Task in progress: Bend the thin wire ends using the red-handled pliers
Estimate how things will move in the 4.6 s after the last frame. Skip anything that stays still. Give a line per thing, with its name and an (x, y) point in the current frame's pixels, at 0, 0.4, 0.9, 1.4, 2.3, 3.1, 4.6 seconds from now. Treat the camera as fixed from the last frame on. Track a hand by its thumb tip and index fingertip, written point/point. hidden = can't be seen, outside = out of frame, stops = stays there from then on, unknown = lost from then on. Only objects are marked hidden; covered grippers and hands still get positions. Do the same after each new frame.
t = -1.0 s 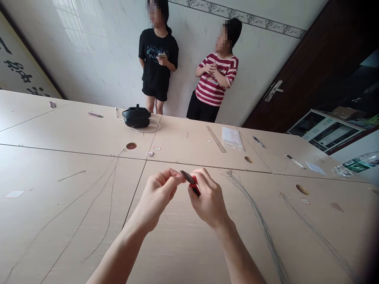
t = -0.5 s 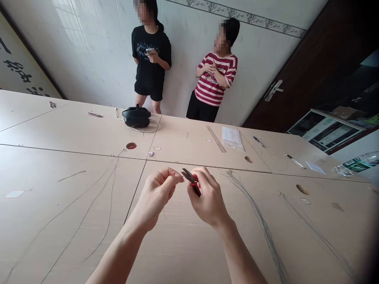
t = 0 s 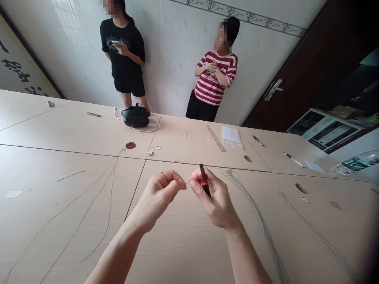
right hand: (192, 181)/(193, 188) (193, 181)/(197, 190) stops

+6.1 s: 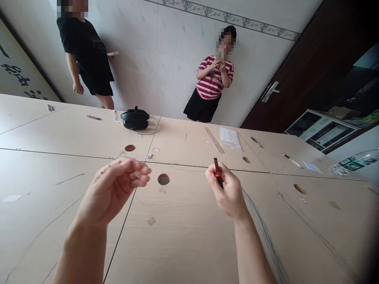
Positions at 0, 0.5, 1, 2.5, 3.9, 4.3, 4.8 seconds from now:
red-handled pliers: (219, 174) (241, 166) (219, 176) (197, 196) (212, 186) (208, 190) (203, 189)
thin wire: (178, 168) (150, 172) (174, 170) (161, 195) (180, 187) (185, 187) (189, 185)
right hand: (209, 172)/(211, 180) (235, 166)/(238, 171) (210, 174)/(213, 182) (189, 195)/(193, 203) (201, 184)/(207, 192) (196, 187)/(202, 194) (194, 187)/(199, 193)

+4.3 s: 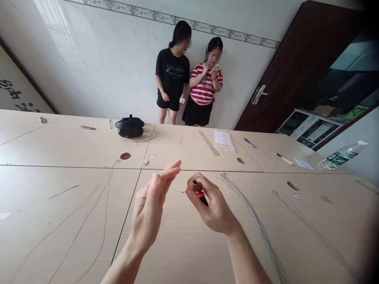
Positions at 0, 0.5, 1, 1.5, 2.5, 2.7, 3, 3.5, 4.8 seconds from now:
red-handled pliers: (200, 192) (196, 192) (197, 193) (199, 190) (185, 189) stops
left hand: (156, 171)/(179, 172) (178, 183)/(180, 199) (178, 191)/(177, 199) (180, 189)/(180, 199) (173, 182)/(173, 192) (174, 182)/(174, 193) (175, 182)/(174, 194) (177, 183)/(177, 194) (168, 196)/(175, 204)
right hand: (189, 191)/(194, 197) (187, 191)/(192, 196) (188, 191)/(191, 196) (188, 189)/(193, 196) (188, 194)/(183, 193) (187, 193)/(182, 193) (187, 192)/(182, 192) (188, 194)/(185, 196) (189, 195)/(185, 197)

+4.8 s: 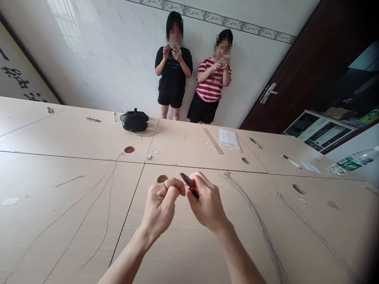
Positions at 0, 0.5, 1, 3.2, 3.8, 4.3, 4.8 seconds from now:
red-handled pliers: (192, 185) (192, 185) (190, 184) (214, 178) (204, 184) (189, 198) (185, 199)
thin wire: (185, 186) (185, 186) (183, 180) (164, 210) (165, 196) (162, 231) (159, 233)
left hand: (174, 192)/(180, 200) (174, 192)/(179, 201) (182, 180)/(188, 186) unknown
right hand: (194, 192)/(190, 193) (194, 190)/(189, 192) (192, 189)/(187, 190) (203, 180)/(208, 190) (193, 188)/(199, 196) (179, 203)/(187, 210) (175, 203)/(183, 210)

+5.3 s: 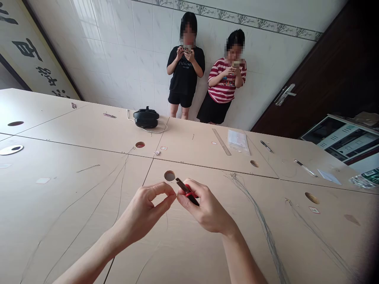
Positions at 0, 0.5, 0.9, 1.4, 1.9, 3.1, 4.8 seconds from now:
red-handled pliers: (187, 192) (188, 192) (190, 193) (192, 193) (191, 195) (191, 193) (209, 185)
thin wire: (166, 219) (163, 222) (163, 223) (160, 224) (159, 225) (161, 221) (131, 183)
left hand: (175, 195)/(174, 205) (174, 197)/(175, 204) (175, 196)/(176, 206) (173, 195)/(174, 205) (173, 196)/(174, 206) (173, 192)/(176, 204) (65, 162)/(63, 162)
right hand: (179, 195)/(186, 202) (179, 196)/(185, 202) (181, 196)/(186, 203) (182, 196)/(188, 203) (181, 197)/(187, 204) (182, 195)/(187, 203) (197, 185)/(201, 192)

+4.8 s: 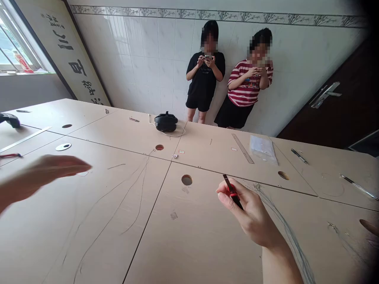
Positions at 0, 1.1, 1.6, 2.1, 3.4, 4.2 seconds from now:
red-handled pliers: (233, 193) (223, 187) (260, 192) outside outside (290, 212)
thin wire: (154, 182) (131, 188) (142, 173) (234, 193) (254, 222) (241, 228)
left hand: (102, 159)/(100, 159) (152, 148)/(149, 146) (153, 138)/(151, 139) (232, 176)/(230, 174) (251, 198)/(252, 191) (196, 230)/(206, 224)
right hand: (220, 193)/(224, 200) (212, 185)/(215, 193) (248, 191)/(251, 198) (321, 282)/outside outside (270, 206)/(282, 213)

